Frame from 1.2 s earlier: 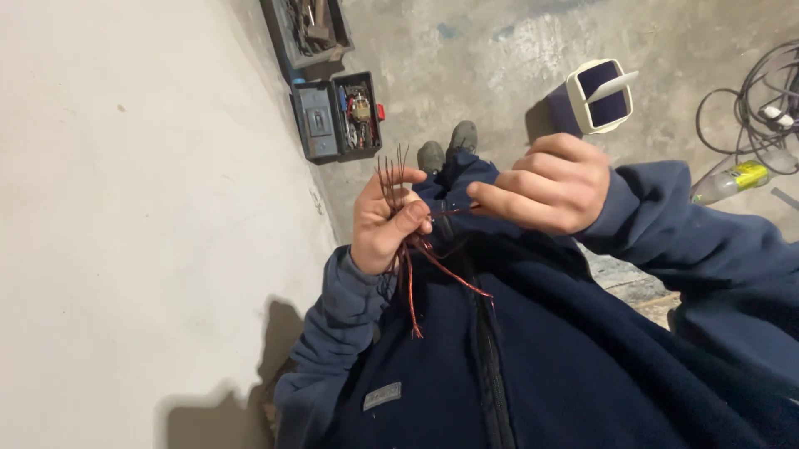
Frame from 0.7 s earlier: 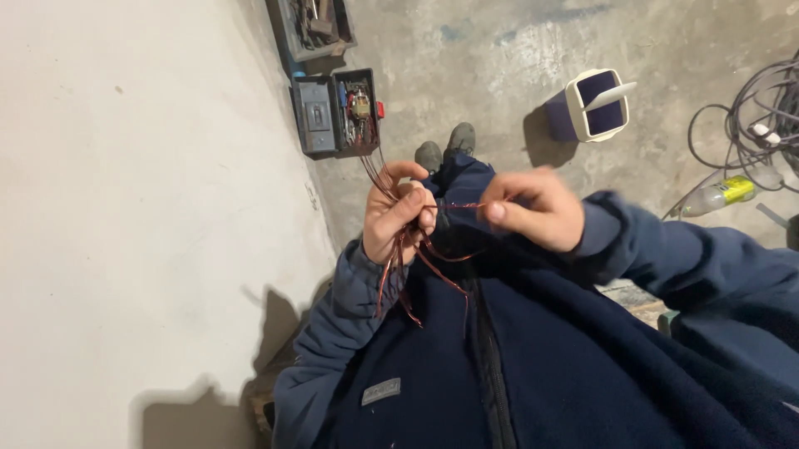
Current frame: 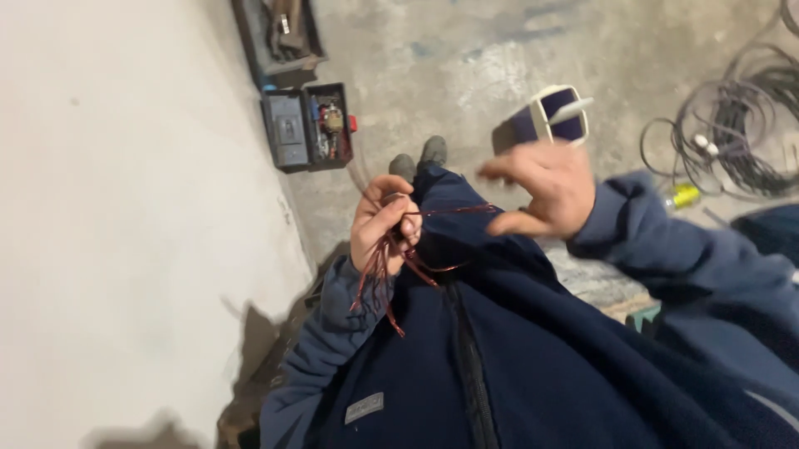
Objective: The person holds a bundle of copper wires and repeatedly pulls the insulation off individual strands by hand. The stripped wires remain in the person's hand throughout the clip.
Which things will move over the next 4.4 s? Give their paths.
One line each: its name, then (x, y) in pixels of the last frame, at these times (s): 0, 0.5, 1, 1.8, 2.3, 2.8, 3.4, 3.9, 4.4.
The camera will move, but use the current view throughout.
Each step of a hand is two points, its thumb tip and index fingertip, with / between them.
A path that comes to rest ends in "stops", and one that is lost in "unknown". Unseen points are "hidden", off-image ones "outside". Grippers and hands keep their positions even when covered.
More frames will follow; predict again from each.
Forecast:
bundle of copper wires: (392, 241) (411, 241) (407, 247) (418, 245) (421, 244) (439, 253) stops
left hand: (400, 200)/(406, 188) (415, 204)/(416, 190) (409, 209)/(416, 197) (412, 212)/(425, 211) (399, 223)/(415, 219) (444, 235)/(453, 231) (437, 228)/(450, 220) (434, 228)/(430, 220) (427, 228)/(428, 225)
right hand: (495, 231)/(487, 193) (486, 196)/(486, 224) (485, 220)/(485, 199) (513, 204)/(515, 229) (474, 246)/(495, 250) (426, 224)/(427, 211) (439, 207)/(444, 206) (431, 213)/(422, 196) (431, 208)/(438, 215)

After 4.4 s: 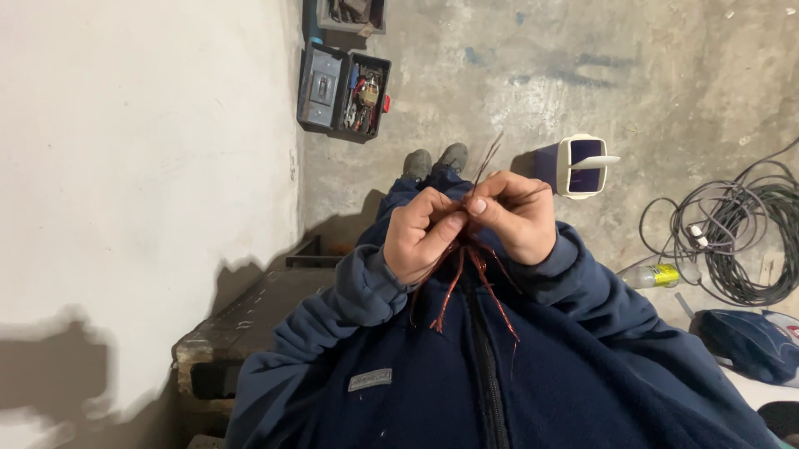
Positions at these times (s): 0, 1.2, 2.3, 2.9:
left hand: (460, 219)/(460, 217) (463, 217)/(466, 199) (447, 203)/(454, 203) (455, 205)/(463, 201)
right hand: (474, 201)/(477, 209) (478, 195)/(479, 202) (571, 195)/(486, 148) (462, 214)/(462, 207)

